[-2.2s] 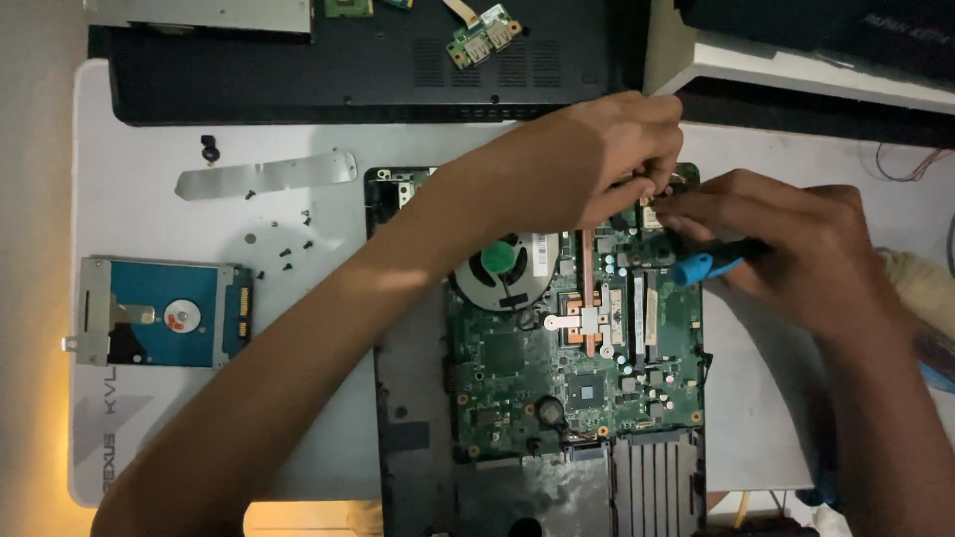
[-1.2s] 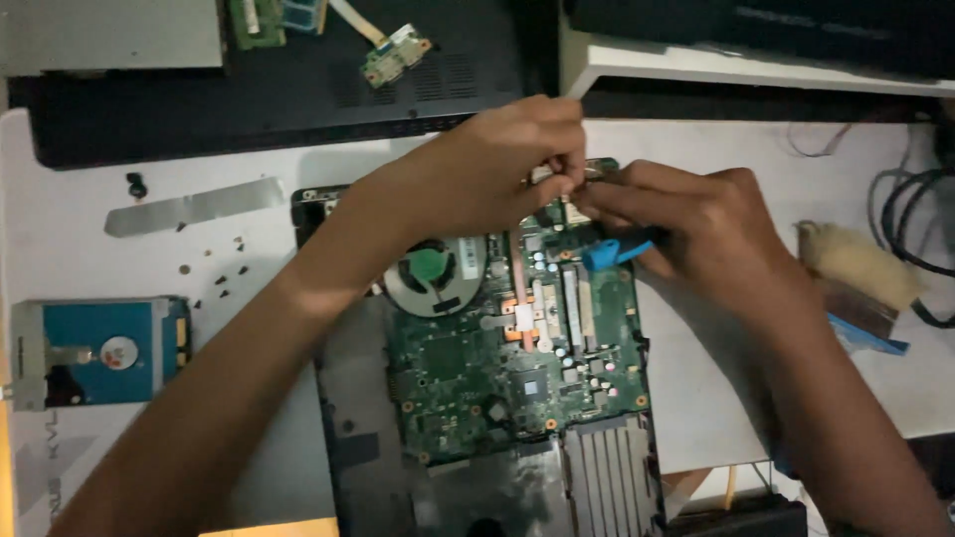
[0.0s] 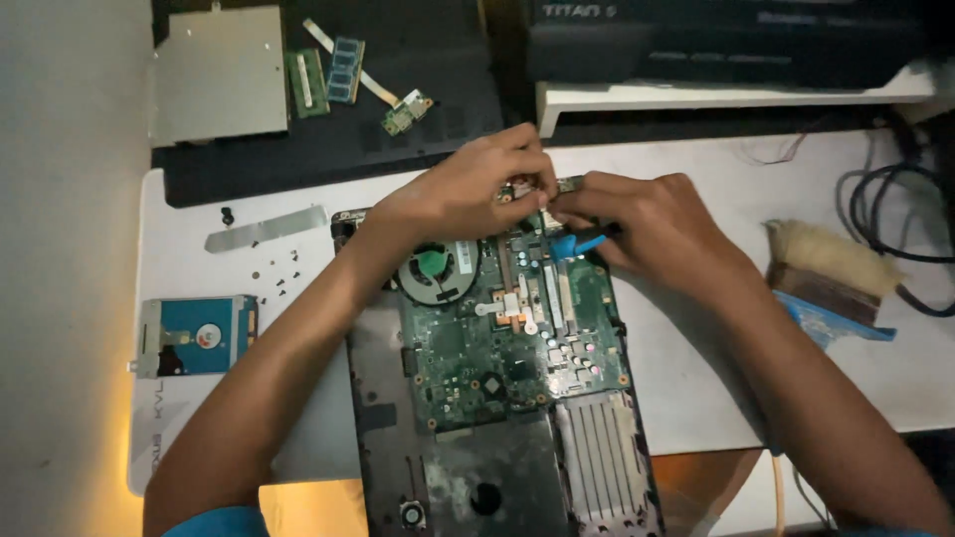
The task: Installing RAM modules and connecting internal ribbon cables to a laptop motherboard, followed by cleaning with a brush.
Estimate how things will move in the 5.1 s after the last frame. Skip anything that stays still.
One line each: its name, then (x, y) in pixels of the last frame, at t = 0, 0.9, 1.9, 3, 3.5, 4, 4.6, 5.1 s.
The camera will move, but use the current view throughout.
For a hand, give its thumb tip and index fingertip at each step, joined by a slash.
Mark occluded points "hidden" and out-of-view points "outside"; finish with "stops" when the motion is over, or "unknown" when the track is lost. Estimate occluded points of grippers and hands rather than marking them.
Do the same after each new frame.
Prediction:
blue and black screwdriver: (597, 237) (655, 194) (642, 212) (641, 216) (632, 234) (612, 249) (616, 239) (619, 235)
thin white antenna wire: (522, 194) (546, 194) (552, 190) hidden hidden hidden hidden hidden
left hand: (549, 193)/(543, 195) (557, 188)/(566, 183) (549, 182)/(546, 187) (551, 183)/(546, 181) (551, 194)/(544, 192) (549, 191)/(539, 193) (550, 196)/(538, 194) (547, 190)/(545, 190)
right hand: (574, 218)/(560, 211) (624, 201)/(594, 174) (627, 229)/(579, 194) (615, 231)/(589, 202) (616, 227)/(592, 202) (611, 238)/(580, 197) (616, 220)/(578, 198) (615, 224)/(572, 198)

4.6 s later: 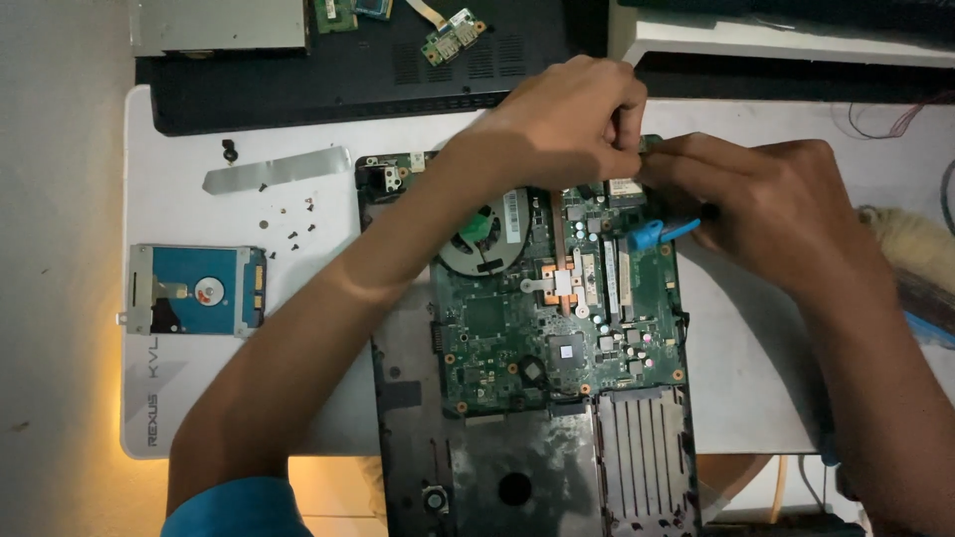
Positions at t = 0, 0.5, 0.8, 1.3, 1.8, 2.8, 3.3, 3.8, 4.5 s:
blue and black screwdriver: (691, 225) (696, 222) (743, 197) (735, 204) (719, 215) (727, 200) (716, 205) (719, 204) (758, 243)
thin white antenna wire: hidden hidden hidden (623, 161) (616, 154) (619, 153) (608, 152) (605, 151) (825, 343)
left hand: (621, 164)/(608, 160) (622, 157)/(618, 156) (631, 153)/(619, 150) (613, 166)/(606, 167) (604, 162)/(621, 150) (596, 159)/(598, 159) (590, 156)/(593, 157) (594, 153)/(605, 142) outside
right hand: (693, 201)/(654, 171) (692, 207)/(648, 170) (697, 186)/(672, 153) (704, 208)/(662, 168) (701, 216)/(652, 173) (697, 203)/(653, 156) (682, 210)/(647, 152) (690, 205)/(646, 149) (735, 239)/(675, 170)

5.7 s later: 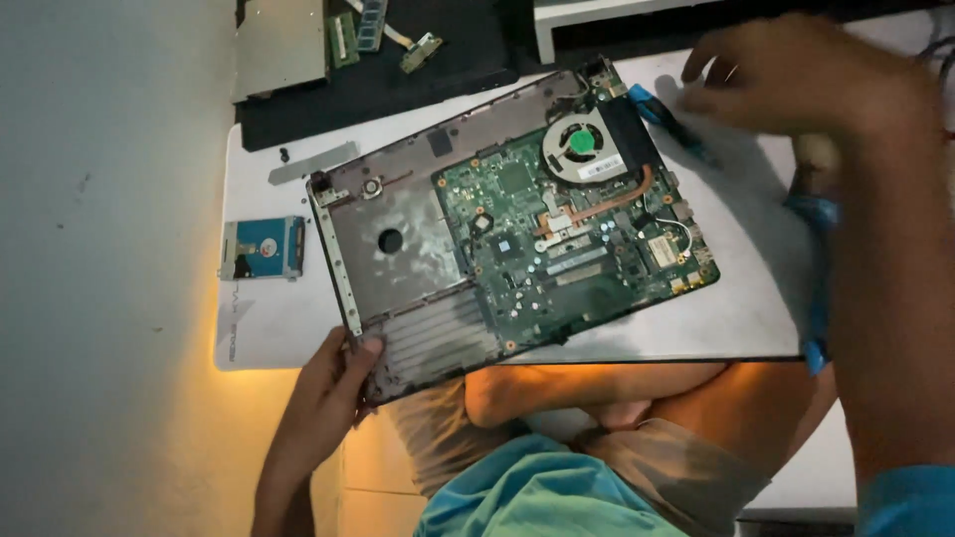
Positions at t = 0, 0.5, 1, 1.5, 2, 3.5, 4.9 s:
open laptop chassis with green motherboard: (500, 228) (501, 214) (489, 221) (479, 205) (501, 211) stops
wide paintbrush with blue handle: (815, 216) (815, 216) outside (837, 191) (872, 259) (899, 218) (830, 79)
left hand: (372, 349)/(377, 360) (385, 329)/(350, 342) (454, 366)/(423, 315) (526, 155)/(501, 77) (566, 188)/(556, 98) (569, 171)/(566, 90) (565, 173)/(563, 93)
right hand: (698, 94)/(717, 76) (882, 294)/outside outside (802, 209)/(880, 117) (789, 248)/(819, 193) (851, 221)/(869, 170) (791, 78)/(796, 41)

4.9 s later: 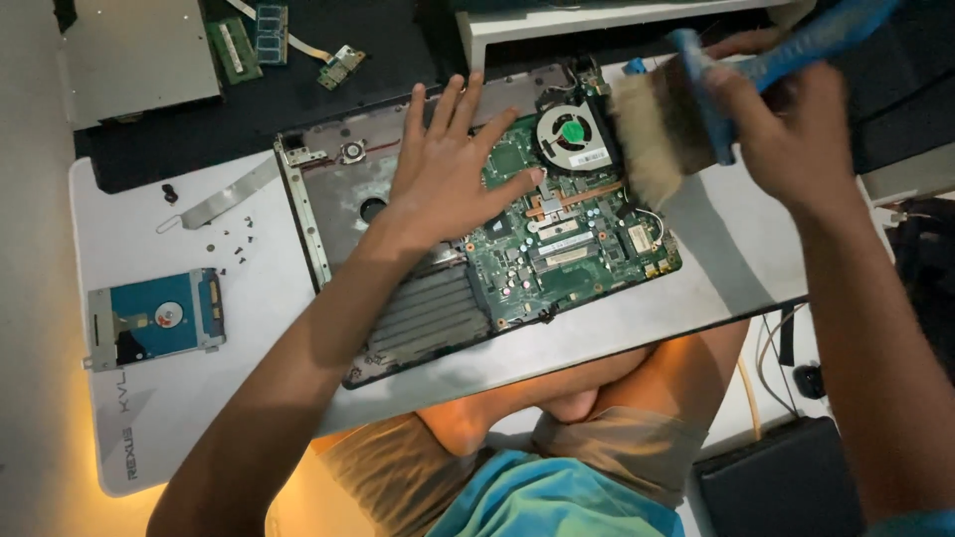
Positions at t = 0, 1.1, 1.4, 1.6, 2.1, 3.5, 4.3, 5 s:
open laptop chassis with green motherboard: (470, 218) (475, 221) (474, 218) (480, 217) (481, 221) (480, 220) (473, 197) (472, 221)
wide paintbrush with blue handle: (734, 87) (627, 43) (617, 121) (664, 43) (618, 75) (431, 129) (393, 93) (559, 38)
left hand: (536, 176)/(512, 111) (390, 57)/(443, 70) (417, 71)/(450, 79) (429, 74)/(457, 76) (431, 79)/(456, 84) (370, 62)/(401, 56) (223, 56)/(305, 65) (354, 147)/(341, 107)
right hand: (711, 87)/(708, 62) (609, 42)/(621, 37) (600, 138)/(592, 112) (665, 53)/(660, 26) (612, 76)/(631, 68) (454, 140)/(451, 93) (379, 94)/(385, 65) (555, 62)/(570, 38)

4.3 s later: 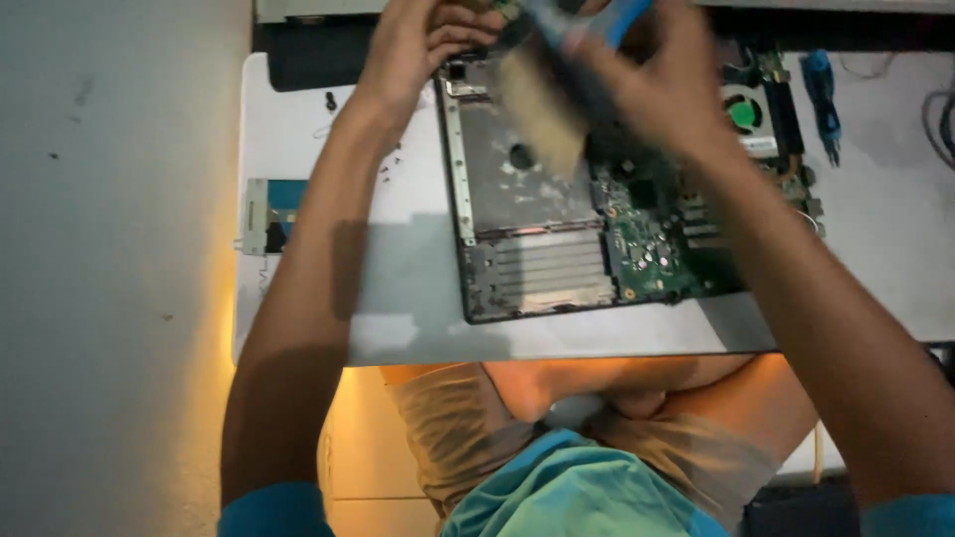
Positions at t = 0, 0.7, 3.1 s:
open laptop chassis with green motherboard: (624, 178) (604, 204) (599, 204)
blue and black screwdriver: (824, 106) (824, 106) (761, 63)
wide paintbrush with blue handle: (585, 52) (766, 23) hidden
left hand: outside/(495, 6) (515, 101)/(517, 57) (544, 135)/(525, 93)
right hand: (570, 50)/(586, 21) (742, 55)/(766, 31) (707, 126)/(716, 87)

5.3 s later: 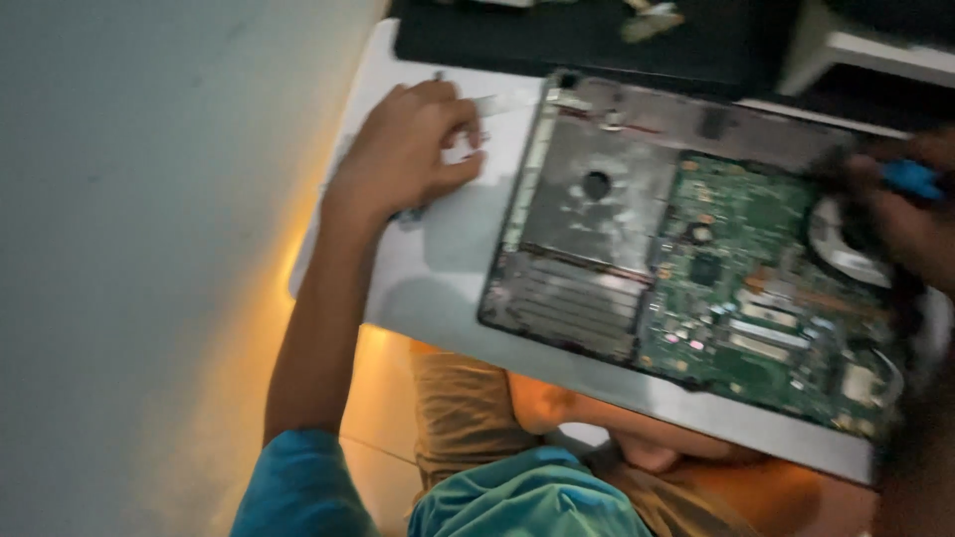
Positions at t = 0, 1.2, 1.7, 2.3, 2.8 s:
blue and black screwdriver: (900, 175) (873, 140) (850, 154) (847, 150) (839, 138)
tiny screw: hidden (759, 137) (747, 133) (747, 130) (746, 105)
left hand: (475, 158)/(463, 147) (746, 127)/(745, 130) (737, 132)/(738, 130) (734, 127)/(743, 125) (737, 103)/(743, 102)
right hand: (855, 168)/(869, 168) (891, 134)/(884, 124) (876, 157)/(863, 141) (873, 151)/(861, 135) (838, 163)/(842, 134)

